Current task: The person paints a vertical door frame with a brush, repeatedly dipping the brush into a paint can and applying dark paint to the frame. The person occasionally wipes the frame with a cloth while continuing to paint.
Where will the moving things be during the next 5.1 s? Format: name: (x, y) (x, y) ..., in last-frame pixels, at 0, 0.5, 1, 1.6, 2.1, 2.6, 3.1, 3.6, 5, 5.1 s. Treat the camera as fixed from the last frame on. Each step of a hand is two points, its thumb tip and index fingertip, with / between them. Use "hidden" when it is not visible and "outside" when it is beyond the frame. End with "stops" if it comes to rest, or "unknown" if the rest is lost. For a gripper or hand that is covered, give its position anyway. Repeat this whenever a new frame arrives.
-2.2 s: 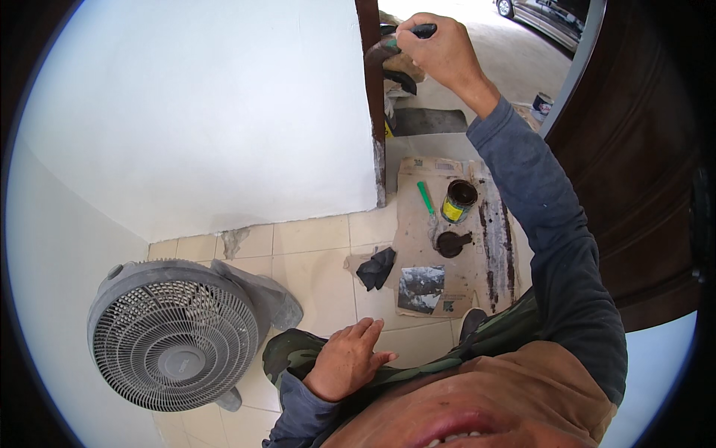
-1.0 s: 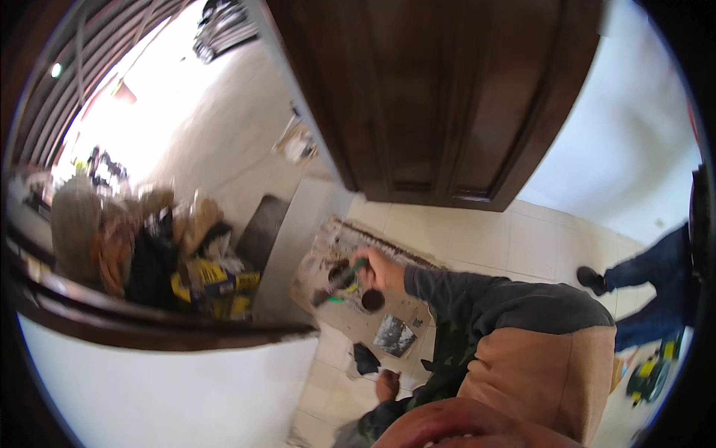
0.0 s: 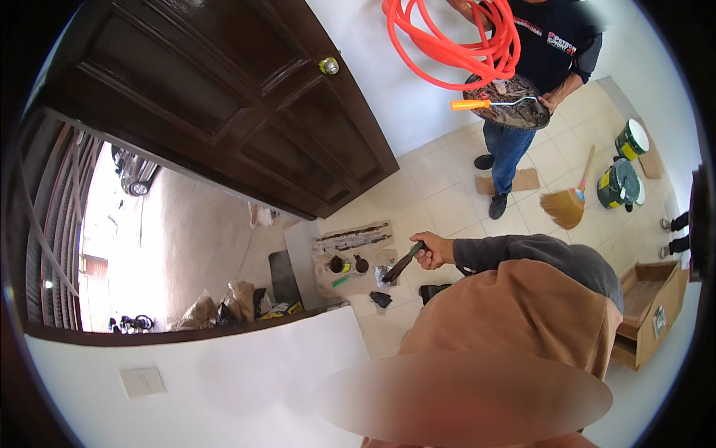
green-handled paintbrush: (406, 260) (469, 265) (509, 259) (549, 245) (574, 230) (570, 222) (561, 207) (557, 201) (451, 186) (440, 187)
left hand: (415, 338)/(416, 347) (438, 340)/(441, 349) (450, 354)/(456, 361) (504, 356)/(506, 363) (518, 352)/(517, 359) (518, 353)/(517, 359) (514, 342)/(513, 346) (515, 341)/(514, 344) (472, 296)/(471, 297) (471, 291)/(470, 293)
right hand: (410, 238)/(420, 247) (472, 248)/(484, 254) (511, 247)/(521, 253) (550, 233)/(558, 238) (571, 221)/(578, 226) (568, 213)/(574, 218) (559, 199)/(564, 204) (557, 194)/(558, 202) (442, 180)/(449, 180) (432, 182)/(439, 181)

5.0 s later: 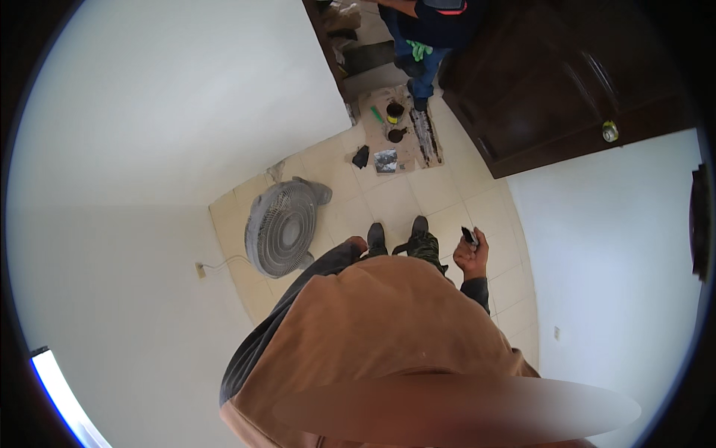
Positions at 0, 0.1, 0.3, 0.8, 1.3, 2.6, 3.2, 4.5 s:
green-handled paintbrush: (470, 237) (469, 225) (470, 180) (411, 114) (405, 104) (412, 100) (404, 105) (403, 107)
black cloth: (360, 157) (360, 157) (360, 157) (360, 157) (360, 157) (412, 133) (402, 130) (376, 121)
left hand: (362, 251)/(361, 249) (366, 250)/(365, 249) (366, 234)/(364, 235) (367, 210)/(361, 205) (350, 161)/(348, 160) (410, 130)/(404, 130) (399, 126)/(396, 132) (375, 123)/(376, 116)
right hand: (476, 227)/(475, 236) (475, 216)/(475, 225) (480, 176)/(480, 182) (435, 115)/(425, 114) (419, 96)/(413, 100) (416, 107)/(418, 105) (411, 109)/(410, 107) (411, 116)/(407, 112)

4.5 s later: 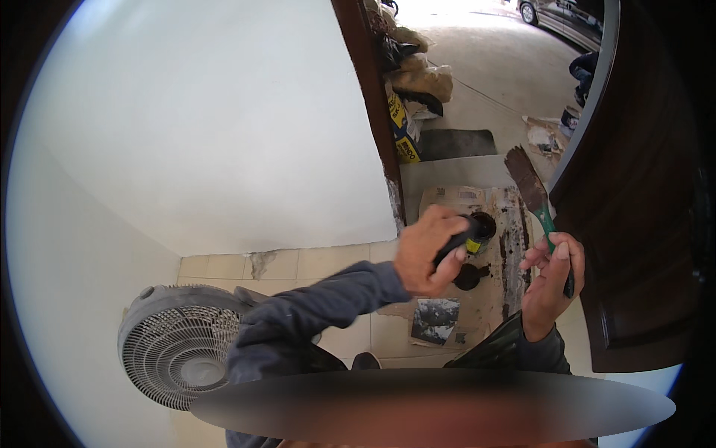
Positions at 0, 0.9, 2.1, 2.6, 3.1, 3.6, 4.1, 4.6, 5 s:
green-handled paintbrush: (543, 214) (496, 215) (386, 77) (389, 86) (391, 95) (392, 99) (412, 96) (475, 154) (489, 148)
black cloth: (455, 241) (414, 301) (402, 354) (403, 353) (403, 353) (403, 353) (382, 330) (345, 107) (338, 110)
left hand: (450, 244)/(460, 223) (398, 312)/(418, 300) (386, 370)/(403, 354) (387, 368)/(404, 352) (385, 369)/(404, 352) (387, 368)/(404, 353) (367, 325)/(392, 302) (325, 89)/(336, 53) (327, 94)/(340, 63)
right hand: (562, 247)/(550, 234) (518, 225)/(506, 214) (398, 100)/(396, 82) (402, 109)/(398, 92) (403, 116)/(400, 99) (404, 120)/(401, 105) (429, 132)/(423, 112) (486, 187)/(483, 170) (500, 178)/(498, 164)

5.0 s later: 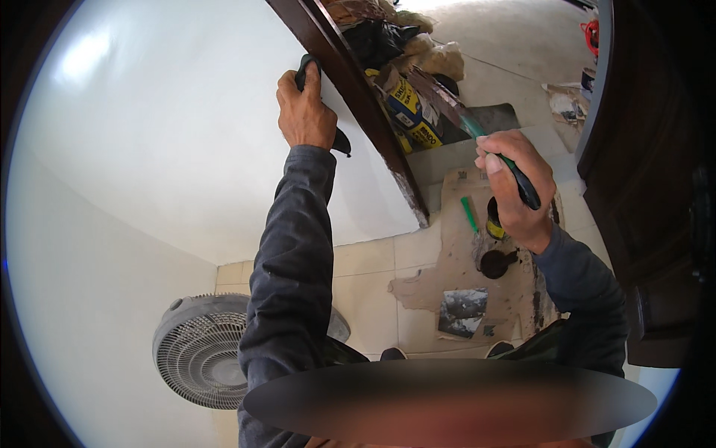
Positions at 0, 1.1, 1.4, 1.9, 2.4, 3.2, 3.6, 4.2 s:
green-handled paintbrush: (472, 127) (350, 61) (353, 73) (356, 82) (359, 88) (369, 98) (371, 106) (378, 116)
black cloth: (324, 112) (411, 340) (413, 343) (422, 345) stops
left hand: (308, 99)/(314, 65) (408, 351)/(417, 333) (403, 354)/(416, 339) (410, 355)/(422, 345) stops
right hand: (491, 160)/(485, 144) (367, 79)/(361, 63) (371, 91)/(364, 78) (375, 99)/(365, 85) (378, 105)/(368, 92) (384, 116)/(377, 103) (387, 121)/(379, 110) (393, 132)/(386, 119)

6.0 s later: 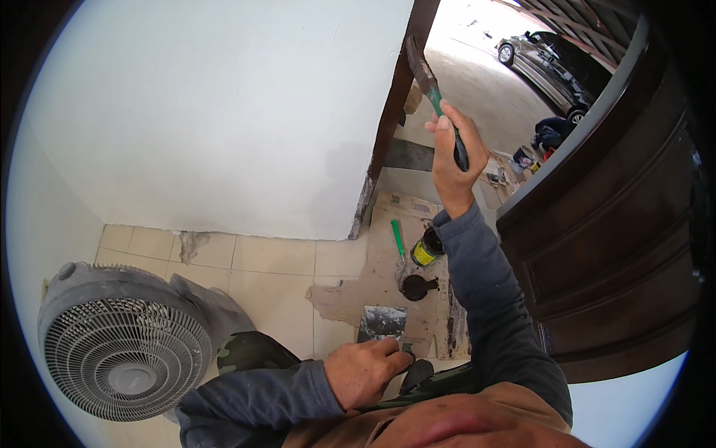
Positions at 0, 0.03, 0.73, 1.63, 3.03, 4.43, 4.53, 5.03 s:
green-handled paintbrush: (435, 97) (435, 97) (427, 105) (421, 119) (411, 145) (431, 92) (427, 97) (416, 124)
left hand: (389, 374)/(405, 361) (389, 373)/(405, 360) (391, 369)/(405, 357) (389, 369)/(405, 356) (388, 369)/(405, 355) (381, 368)/(402, 355) (381, 369)/(401, 354) (375, 374)/(403, 355)
right hand: (441, 120)/(441, 103) (440, 121)/(440, 103) (434, 129)/(434, 112) (428, 142)/(427, 127) (417, 166)/(417, 151) (424, 126)/(435, 104) (420, 130)/(429, 109) (413, 154)/(418, 132)

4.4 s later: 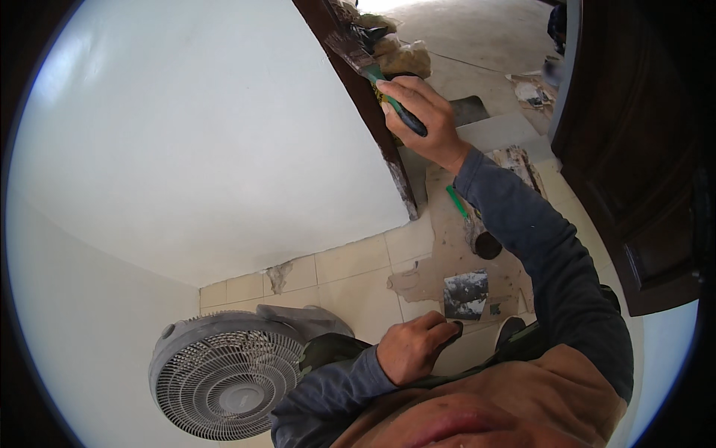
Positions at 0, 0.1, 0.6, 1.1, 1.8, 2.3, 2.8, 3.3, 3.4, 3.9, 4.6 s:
green-handled paintbrush: (374, 76) (376, 82) (386, 108) (390, 116) (405, 147) (417, 165) (389, 116) (392, 109) (381, 94) (380, 50) (354, 41)
right hand: (388, 108)/(382, 85) (388, 113)/(382, 91) (400, 135)/(391, 115) (401, 145)/(395, 125) (414, 171)/(409, 155) (426, 177)/(423, 166) (397, 111)/(398, 108) (395, 93)/(400, 93) (386, 80)/(393, 80) (366, 27)/(380, 32) (347, 18)/(360, 24)

